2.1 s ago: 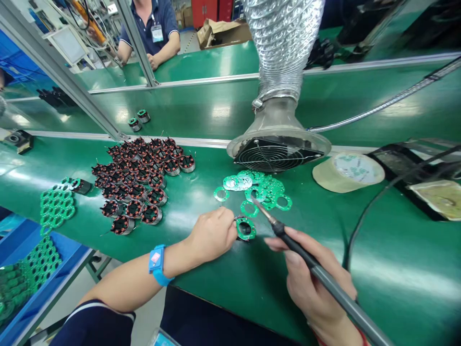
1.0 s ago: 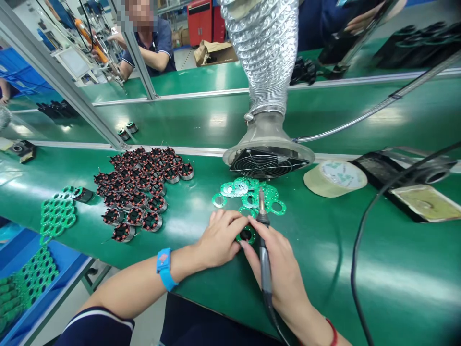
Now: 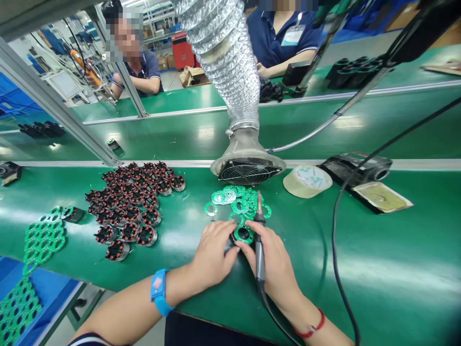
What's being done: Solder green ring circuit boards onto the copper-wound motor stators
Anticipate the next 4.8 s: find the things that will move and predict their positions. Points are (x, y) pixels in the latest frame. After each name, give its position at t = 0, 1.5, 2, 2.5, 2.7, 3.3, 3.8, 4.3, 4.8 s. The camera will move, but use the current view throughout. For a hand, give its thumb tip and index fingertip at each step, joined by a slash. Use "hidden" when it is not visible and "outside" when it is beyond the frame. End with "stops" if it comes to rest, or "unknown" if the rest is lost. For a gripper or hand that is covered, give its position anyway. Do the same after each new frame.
soldering iron: (259, 252) (310, 254) (293, 256) (278, 257) (272, 257) (235, 238) (256, 255) (302, 278) (301, 277)
copper-wound stator with green ring board: (242, 236) (205, 172) (205, 139) (169, 153) stops
copper-wound motor stator: (178, 184) hidden hidden (184, 195) (193, 210) (205, 226) (222, 239) (227, 245) (224, 239)
green ring circuit board: (237, 219) (237, 219) (237, 219) (237, 219) (237, 219) (237, 230) (237, 240) stops
left hand: (234, 247)/(239, 228) (204, 183)/(200, 170) (201, 146)/(193, 144) (183, 199)/(181, 195) (196, 212)/(190, 210) (202, 238)/(205, 212) (222, 253)/(223, 229) (225, 254)/(238, 238) (224, 249)/(233, 229)
right hand: (240, 241)/(246, 224) (283, 239)/(287, 224) unknown

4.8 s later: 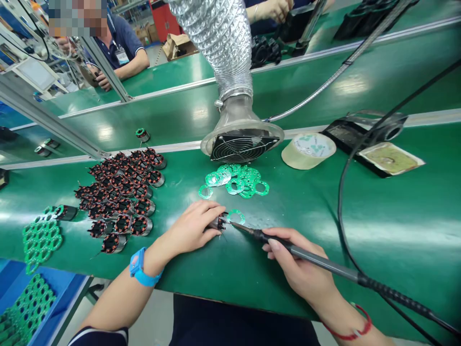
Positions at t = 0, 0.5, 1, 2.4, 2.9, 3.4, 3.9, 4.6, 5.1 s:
soldering iron: (299, 252) (298, 254) (286, 251) (267, 247) (255, 227) (254, 223) (242, 229) (259, 233) (260, 231)
copper-wound motor stator: (218, 222) (217, 222) (217, 224) (223, 226) (230, 223) (231, 220) stops
green ring circuit board: (236, 218) (236, 218) (236, 218) (246, 237) (242, 221) (242, 214) (230, 214) (232, 221) (230, 216)
left hand: (220, 232)/(228, 210) (218, 229)/(227, 210) (219, 231)/(227, 212) (218, 237)/(229, 219) (239, 248)/(229, 215) (218, 230)/(230, 216) (218, 222)/(228, 206) (231, 229)/(241, 214) (232, 223)/(236, 204)
right hand: (269, 238)/(263, 235) (269, 240)/(263, 236) (262, 239)/(257, 220) (238, 244)/(244, 217) (233, 227)/(235, 201) (235, 218)/(234, 197) (225, 221)/(222, 202) (241, 224)/(243, 204) (243, 223)/(242, 206)

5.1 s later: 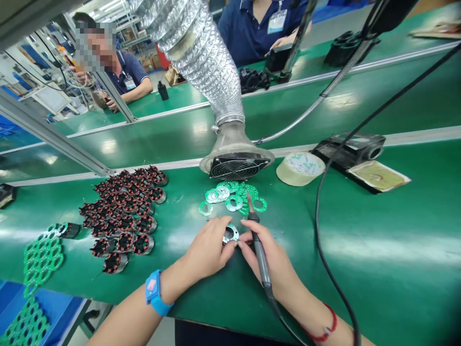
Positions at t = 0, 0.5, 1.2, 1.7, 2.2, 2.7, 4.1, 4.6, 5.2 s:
soldering iron: (259, 250) (240, 245) (253, 257) (278, 256) (265, 251) (256, 243) (269, 256) (266, 250) (252, 242)
copper-wound motor stator: (230, 236) (224, 233) (222, 235) (225, 235) (225, 234) (229, 228) (222, 233) (222, 233) (226, 228)
green ring circuit board: (230, 234) (226, 230) (223, 231) (226, 231) (226, 232) (231, 224) (223, 231) (222, 231) (229, 225)
left hand: (232, 241)/(235, 221) (211, 240)/(214, 238) (217, 226)/(215, 229) (214, 225)/(215, 229) (213, 226)/(214, 229) (218, 238)/(219, 237) (212, 222)/(211, 226) (212, 223)/(211, 227) (217, 237)/(216, 236)
right hand: (243, 241)/(240, 224) (233, 239)/(221, 222) (237, 240)/(227, 226) (252, 246)/(245, 241) (243, 238)/(236, 220) (236, 233)/(234, 210) (247, 246)/(239, 238) (244, 238)/(238, 220) (232, 234)/(233, 211)

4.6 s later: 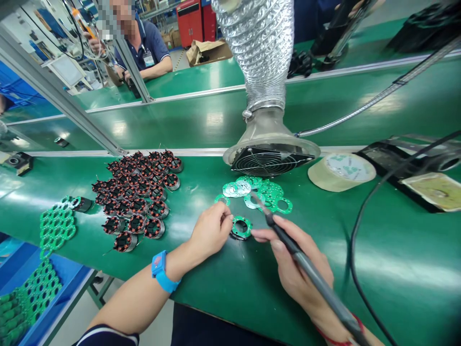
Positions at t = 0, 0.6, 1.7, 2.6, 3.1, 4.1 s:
soldering iron: (299, 257) (276, 245) (299, 258) (310, 253) (277, 248) (264, 245)
green ring circuit board: (241, 227) (248, 224) (243, 226) (243, 225) (242, 226) (251, 225)
left hand: (229, 217)/(228, 221) (233, 233)/(232, 231) (230, 218)/(229, 222) (230, 217)/(228, 222) (247, 240)/(243, 212) (240, 234)/(243, 213)
right hand: (270, 239)/(266, 219) (252, 232)/(257, 209) (269, 238)/(265, 219) (281, 239)/(278, 220) (251, 230)/(258, 210) (245, 231)/(249, 212)

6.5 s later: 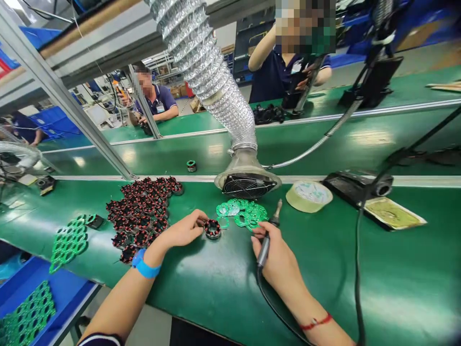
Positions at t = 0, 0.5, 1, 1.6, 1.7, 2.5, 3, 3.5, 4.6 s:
soldering iron: (266, 244) (253, 245) (300, 275) (307, 285) (307, 287) (294, 289) (279, 267) (260, 270) (243, 260)
copper-wound motor stator: (212, 229) (215, 235) (224, 245) (230, 241) (231, 242) (231, 246) (229, 250) (229, 253) (230, 249)
green ring circuit board: (254, 225) (246, 233) (246, 243) (246, 243) (246, 243) (246, 243) (251, 245) (248, 265) (241, 253)
left hand: (202, 232)/(210, 223) (216, 246)/(220, 225) (226, 257)/(233, 236) (230, 253)/(237, 232) (229, 253)/(237, 233) (231, 256)/(238, 236) (235, 268)/(235, 241) (234, 268)/(237, 247) (235, 261)/(234, 249)
right hand: (255, 237)/(256, 224) (247, 242)/(242, 227) (271, 253)/(267, 238) (278, 268)/(271, 263) (277, 268)/(270, 263) (271, 261)/(263, 247) (255, 246)/(259, 235) (237, 262)/(244, 242) (236, 256)/(227, 237)

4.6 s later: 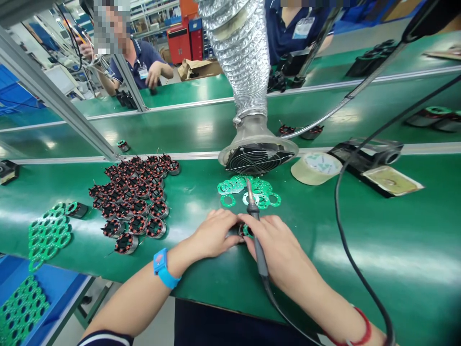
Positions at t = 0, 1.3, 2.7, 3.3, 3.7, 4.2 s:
soldering iron: (257, 240) (288, 259) (286, 249) (299, 253) (259, 245) (273, 240)
copper-wound motor stator: (243, 230) (253, 237) (240, 231) (240, 231) (239, 230) (245, 223)
green ring circuit board: (248, 231) (251, 235) (240, 229) (240, 230) (240, 229) (248, 220)
left hand: (244, 240)/(241, 227) (260, 246)/(258, 221) (228, 222)/(229, 224) (228, 221)/(228, 222) (226, 221)/(227, 222) (228, 223)/(230, 226)
right hand: (248, 236)/(237, 217) (267, 245)/(268, 226) (262, 238)/(258, 219) (276, 243)/(270, 230) (245, 238)/(235, 216) (250, 229)/(254, 209)

